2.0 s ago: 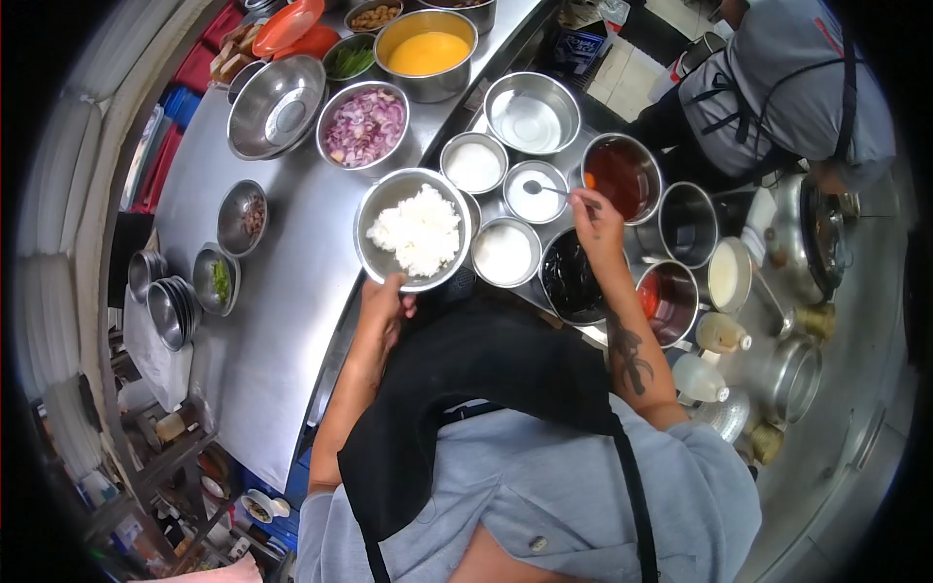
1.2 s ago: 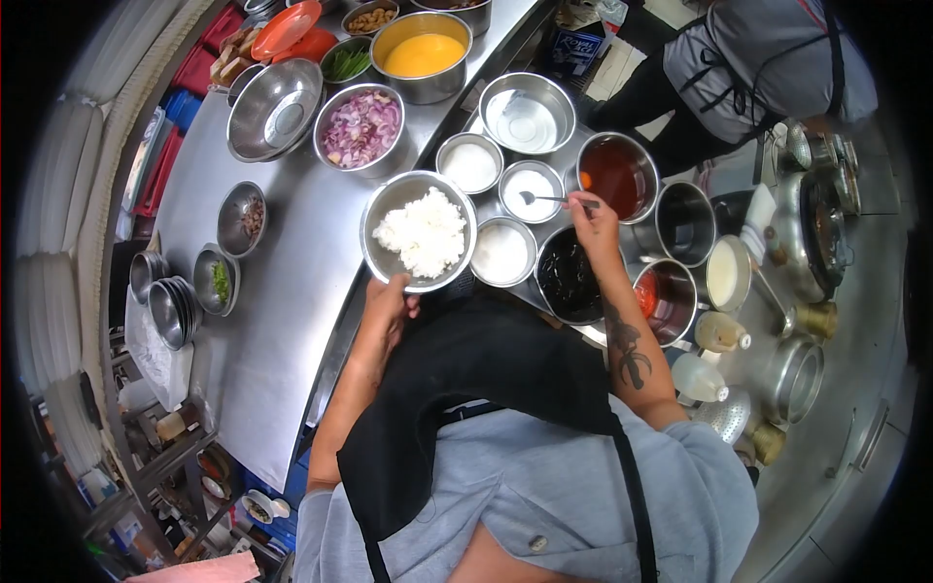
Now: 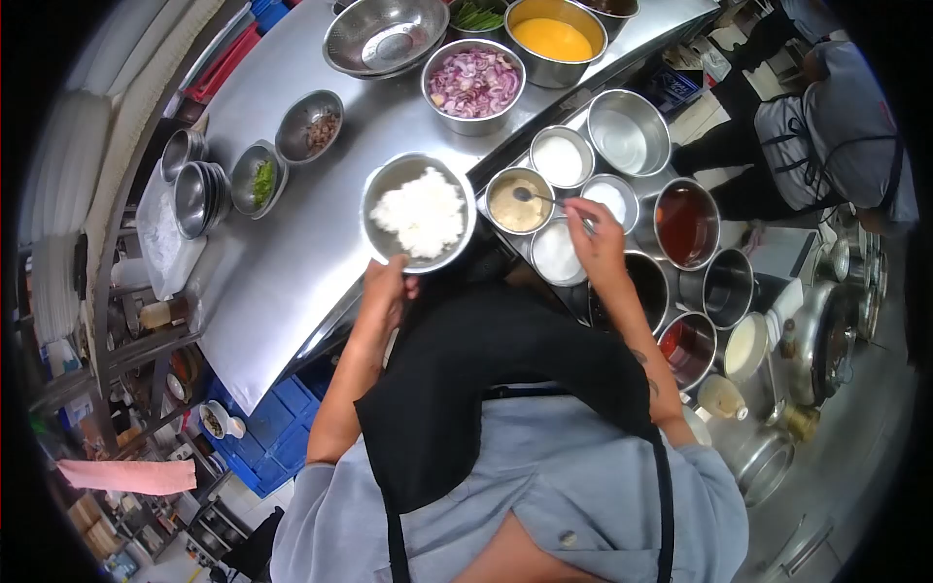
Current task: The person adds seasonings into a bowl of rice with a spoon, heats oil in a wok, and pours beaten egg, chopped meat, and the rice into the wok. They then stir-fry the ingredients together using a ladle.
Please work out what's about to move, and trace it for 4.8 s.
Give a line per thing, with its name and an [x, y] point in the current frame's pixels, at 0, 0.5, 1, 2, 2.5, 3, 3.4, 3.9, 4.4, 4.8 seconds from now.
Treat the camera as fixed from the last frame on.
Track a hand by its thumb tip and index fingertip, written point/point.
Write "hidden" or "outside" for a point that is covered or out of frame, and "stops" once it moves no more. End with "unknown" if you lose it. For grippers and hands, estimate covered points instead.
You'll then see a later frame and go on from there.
steel bowl of white rice: [418, 213] [413, 221] [410, 224] [418, 227] [423, 222] [443, 214] [420, 223] [425, 222] [399, 221] [285, 286]
small metal spoon: [542, 200] [525, 200] [525, 204] [529, 212] [539, 192] [547, 184] [532, 200] [536, 195] [536, 210] [512, 223]
left hand: [408, 256]/[409, 253] [399, 265]/[403, 261] [396, 268]/[404, 266] [407, 272]/[405, 265] [408, 265]/[414, 261] [426, 258]/[427, 250] [408, 264]/[411, 260] [413, 263]/[409, 258] [384, 267]/[389, 256] [285, 321]/[288, 312]
right hand: [571, 213]/[570, 203] [546, 203]/[548, 195] [550, 204]/[549, 198] [550, 210]/[548, 205] [579, 192]/[575, 185] [570, 193]/[571, 182] [550, 202]/[550, 196] [566, 195]/[562, 190] [563, 212]/[567, 202] [515, 188]/[525, 160]

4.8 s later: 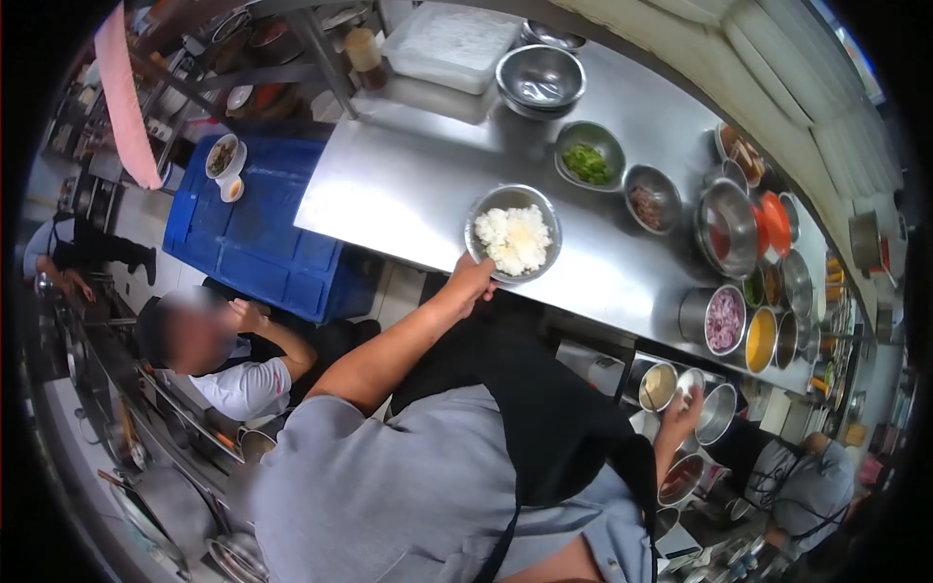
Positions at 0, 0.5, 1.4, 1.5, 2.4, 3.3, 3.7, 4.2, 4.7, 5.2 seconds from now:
steel bowl of white rice: [513, 235] [442, 205] hidden hidden hidden hidden hidden hidden hidden hidden
white cloth: hidden hidden outside outside outside outside outside [469, 576] [483, 581] outside
left hand: [495, 263]/[499, 257] [509, 319]/[511, 310] [498, 444]/[512, 448] [486, 493]/[498, 494] outside outside outside [473, 575]/outside outside outside
right hand: [678, 392]/[694, 386] [578, 370]/[590, 356] [424, 569]/[427, 569] [375, 574]/[376, 576] outside outside outside outside outside outside

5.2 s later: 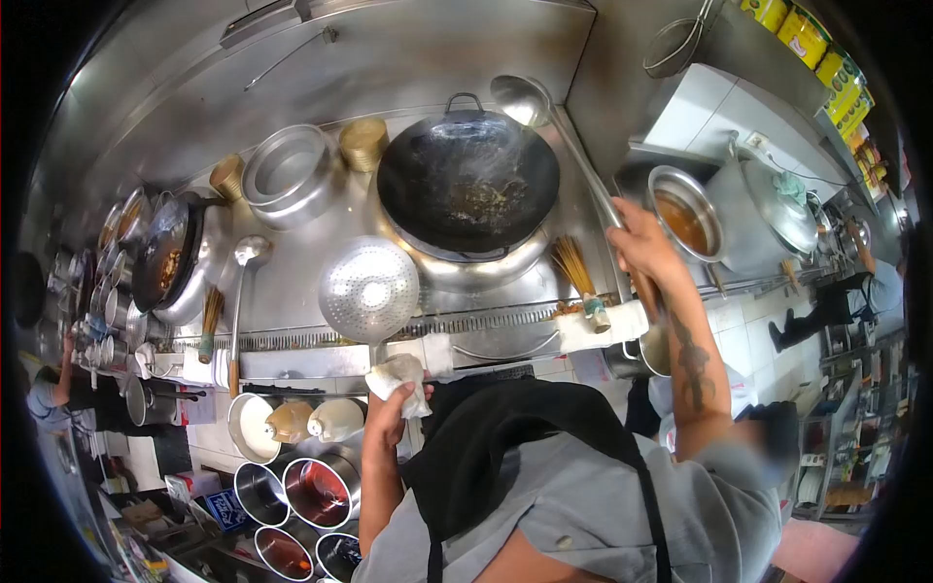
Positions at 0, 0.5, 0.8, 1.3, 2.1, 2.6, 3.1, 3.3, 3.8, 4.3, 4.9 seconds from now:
long steel ladle with wooden handle: [590, 182] [599, 253] [622, 275] [613, 291] stops
white cloth: [397, 385] [422, 386] [448, 399] [475, 416] [514, 428] [512, 427] [524, 400] [530, 411] [486, 298] [472, 258] [466, 258]
left hand: [410, 385]/[409, 368] [402, 371]/[436, 367] [443, 390]/[458, 383] [492, 415]/[470, 394] [483, 425]/[491, 394] [526, 419]/[516, 385] [532, 383]/[533, 379] [539, 394]/[540, 394] [466, 273]/[487, 273] [479, 248]/[482, 246] [475, 246]/[480, 248]
right hand: [612, 233]/[613, 206] [615, 301]/[620, 275] [629, 320]/[636, 299] [623, 334]/[629, 312] [543, 425]/[535, 400] [530, 433]/[511, 405] [616, 407]/[611, 383] [627, 417]/[626, 400] [645, 388]/[645, 368] [628, 421]/[628, 407] [624, 395]/[627, 382]

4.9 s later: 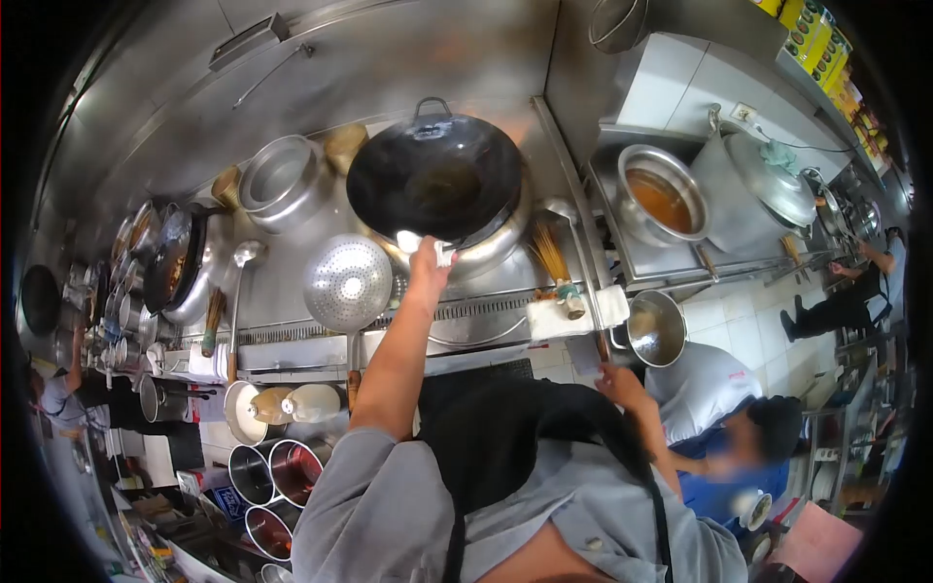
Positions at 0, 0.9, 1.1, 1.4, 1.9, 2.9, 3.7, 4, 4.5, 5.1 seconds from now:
black wok: [434, 179] [435, 180] [435, 180] [435, 180] [433, 182] [431, 182] [509, 184] [561, 170] [624, 162] [647, 158]
long steel ladle with wooden handle: [586, 277] [593, 270] [604, 253] [608, 271] [602, 284] [599, 244] [572, 245] [589, 242] [623, 222] [649, 207]
white cloth: [426, 248] [400, 322] [397, 314] [432, 261] [422, 250] [406, 257] [455, 271] [516, 255] [601, 217] [659, 174]
left hand: [434, 235]/[440, 237] [389, 300]/[409, 302] [378, 291]/[405, 293] [404, 238]/[432, 242] [432, 235]/[435, 233] [419, 245]/[420, 244] [470, 251]/[474, 254] [527, 234]/[529, 241] [614, 202]/[614, 206] [670, 169]/[666, 174]
right hand: [599, 383]/[603, 369] [600, 314]/[602, 314] [599, 321]/[601, 319] [598, 329]/[603, 328] [589, 336]/[594, 336] [591, 316]/[596, 307] [628, 313]/[617, 297] [655, 314]/[642, 289] [683, 297]/[679, 281] [704, 280]/[702, 262]

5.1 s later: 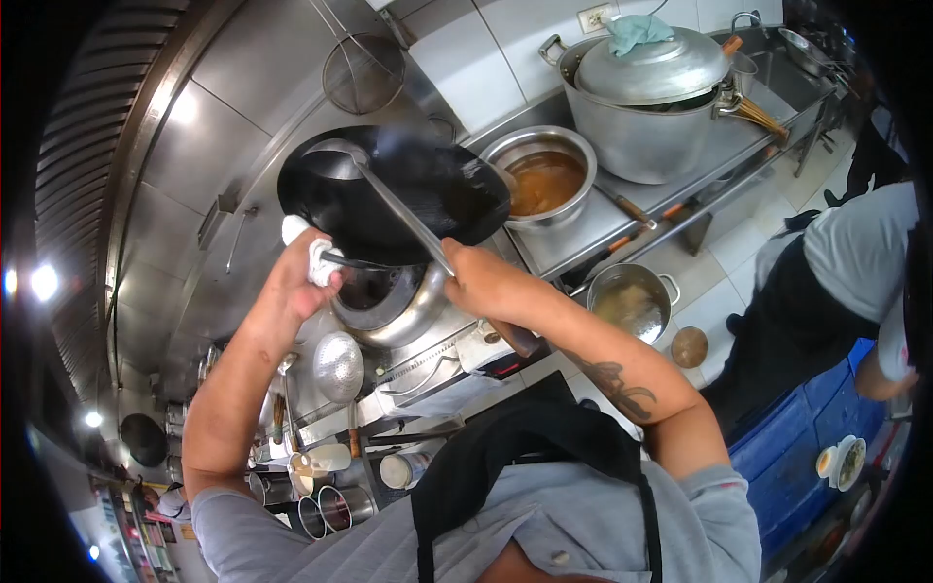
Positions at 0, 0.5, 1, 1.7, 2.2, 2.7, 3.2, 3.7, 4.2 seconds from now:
black wok: [394, 195] [389, 193] [386, 212] [355, 272] [365, 268] stops
long steel ladle with wooden handle: [418, 233] [420, 224] [404, 247] [360, 258] [360, 270] [404, 280] [385, 275] [361, 268] [517, 212]
white cloth: [312, 251] [305, 241] [303, 283] [319, 340] [353, 329] [343, 364] [373, 391] [366, 392] [347, 392]
left hand: [328, 233]/[331, 237] [322, 225]/[322, 228] [314, 263]/[318, 266] [325, 325]/[327, 327] [361, 320]/[364, 320] [341, 353]/[356, 350] [386, 397]/[366, 391] [379, 402]/[354, 390] [378, 405]/[374, 395]
right hand: [454, 281]/[457, 261] [455, 274]/[455, 255] [439, 287]/[441, 277] [384, 303]/[387, 292] [373, 314]/[378, 305] [419, 314]/[423, 305] [399, 293]/[401, 295] [386, 271]/[376, 279] [528, 270]/[542, 257]

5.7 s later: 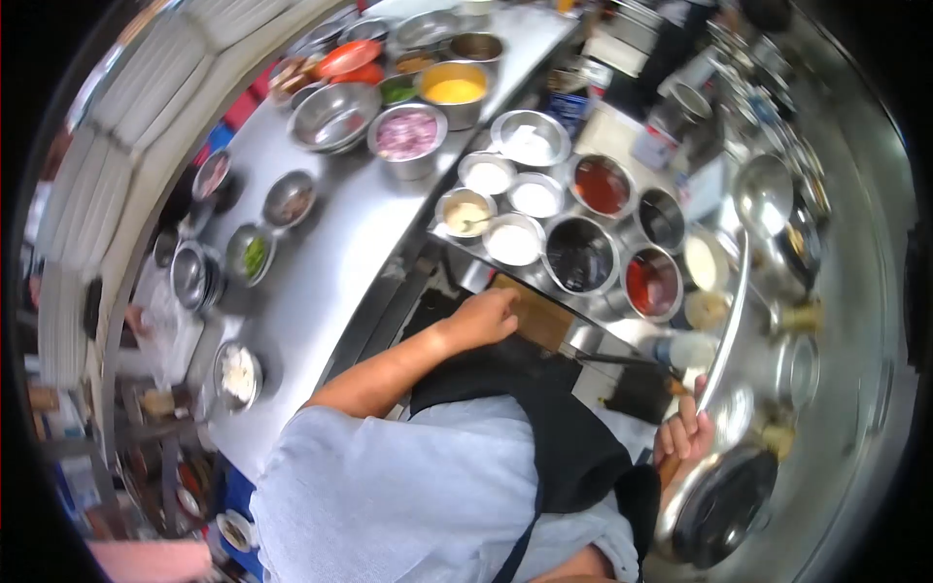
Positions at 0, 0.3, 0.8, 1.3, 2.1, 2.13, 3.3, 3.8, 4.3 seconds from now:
long steel ladle with wooden handle: [733, 321] [578, 159] [494, 110] [475, 104] [471, 89] [471, 88] [741, 357] [741, 559] [714, 557]
steel bowl of chopped meat: [290, 200] [290, 200] [290, 198] [298, 204] [338, 131] [341, 128] [675, 203] [789, 422] [773, 459]
left hand: [513, 318]/[517, 302] [330, 243]/[332, 244] [288, 217]/[289, 221] [294, 232]/[295, 232] [324, 158]/[328, 164] [326, 154]/[331, 160] [651, 200]/[649, 205] [776, 410]/[772, 409] [768, 442]/[765, 442]
right hand: [704, 414]/[700, 375] [615, 230]/[587, 205] [504, 143]/[502, 144] [489, 127]/[489, 132] [503, 100]/[480, 104] [503, 100]/[480, 103] [735, 430]/[723, 395] [716, 582]/[723, 567] [702, 559]/[701, 558]

